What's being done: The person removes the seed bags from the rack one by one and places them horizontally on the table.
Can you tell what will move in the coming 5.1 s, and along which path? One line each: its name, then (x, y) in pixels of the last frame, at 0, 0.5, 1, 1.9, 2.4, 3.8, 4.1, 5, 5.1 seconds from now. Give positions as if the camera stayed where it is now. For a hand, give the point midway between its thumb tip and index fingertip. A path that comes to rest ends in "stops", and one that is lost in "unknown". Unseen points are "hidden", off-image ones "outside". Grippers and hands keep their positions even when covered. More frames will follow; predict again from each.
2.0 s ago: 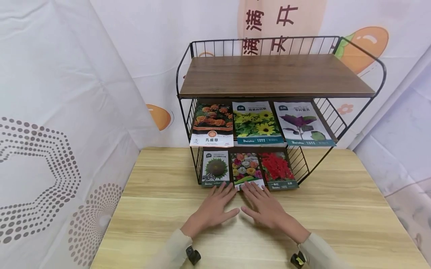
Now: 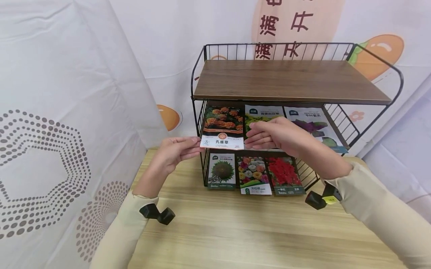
orange marigold seed packet: (224, 126) (225, 125) (225, 124) (225, 123) (225, 130) (210, 168) (204, 173) (184, 179) (183, 180)
left hand: (202, 140) (206, 139) (206, 138) (207, 140) (207, 153) (195, 190) (189, 193) (172, 202) (172, 202)
right hand: (253, 130) (253, 133) (251, 133) (250, 136) (251, 150) (232, 189) (226, 193) (205, 197) (205, 197)

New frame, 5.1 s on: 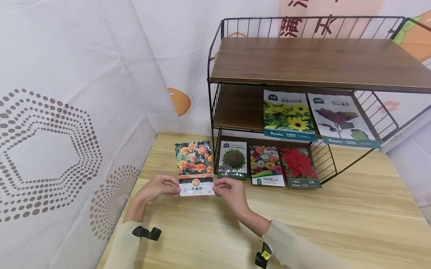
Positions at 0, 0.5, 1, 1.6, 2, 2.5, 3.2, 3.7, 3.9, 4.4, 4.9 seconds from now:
orange marigold seed packet: (195, 169) (194, 176) (193, 181) (192, 186) (192, 188) (192, 189) (191, 190) (192, 190) (192, 190) (192, 191) (197, 196)
left hand: (182, 191) (181, 196) (179, 200) (177, 203) (176, 204) (175, 205) (174, 207) (174, 206) (173, 206) (172, 206) (177, 200)
right hand: (216, 188) (213, 193) (210, 199) (207, 203) (207, 204) (206, 206) (205, 207) (206, 206) (205, 206) (205, 207) (208, 202)

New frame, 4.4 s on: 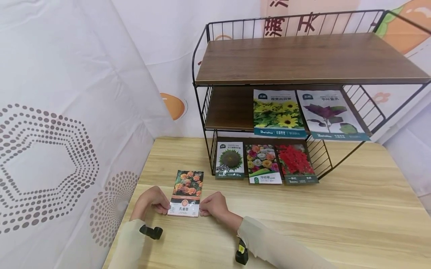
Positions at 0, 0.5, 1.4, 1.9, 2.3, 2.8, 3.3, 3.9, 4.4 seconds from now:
left hand: (171, 210) (175, 203) (237, 145) (249, 124) (250, 122) (254, 123) stops
right hand: (203, 208) (205, 203) (246, 158) (299, 120) (315, 119) (315, 121) (314, 119) (312, 121) (313, 124)

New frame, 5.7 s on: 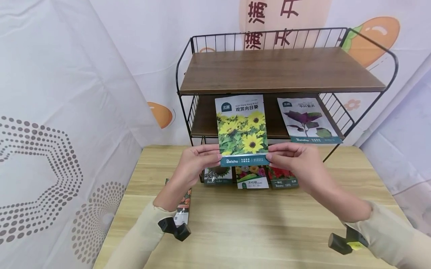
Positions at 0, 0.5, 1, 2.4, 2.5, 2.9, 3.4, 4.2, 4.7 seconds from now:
yellow sunflower seed packet: (242, 130) (235, 142) (228, 161) (216, 187) (216, 189) (215, 195) (216, 198) (210, 207) (207, 211)
left hand: (224, 152) (218, 164) (213, 178) (203, 204) (203, 205) (202, 212) (202, 215) (196, 224) (193, 227)
right hand: (272, 154) (263, 166) (252, 183) (237, 206) (237, 207) (236, 214) (236, 218) (231, 226) (228, 230)

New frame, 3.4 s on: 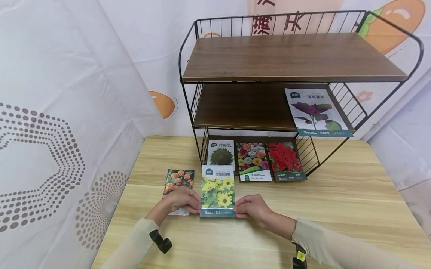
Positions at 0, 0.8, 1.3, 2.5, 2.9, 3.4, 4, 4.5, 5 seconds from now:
yellow sunflower seed packet: (218, 191) (213, 199) (210, 203) (207, 197) stops
left hand: (204, 207) (198, 215) (196, 219) (194, 211) stops
right hand: (239, 211) (233, 219) (230, 222) (226, 215) (226, 214) (226, 214) (226, 212) stops

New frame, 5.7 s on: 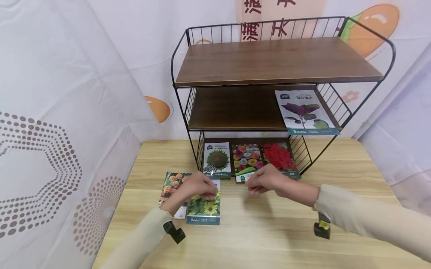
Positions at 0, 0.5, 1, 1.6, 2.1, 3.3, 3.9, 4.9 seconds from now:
purple perilla seed packet: (304, 111) (304, 111) (304, 111) (303, 112) (304, 112) (303, 116) (291, 119) (267, 130)
left hand: (220, 193) (254, 171) (277, 144) (288, 130) (291, 127) (291, 134) (276, 141) (250, 157)
right hand: (251, 186) (300, 164) (349, 137) (352, 125) (348, 126) (341, 132) (325, 140) (293, 153)

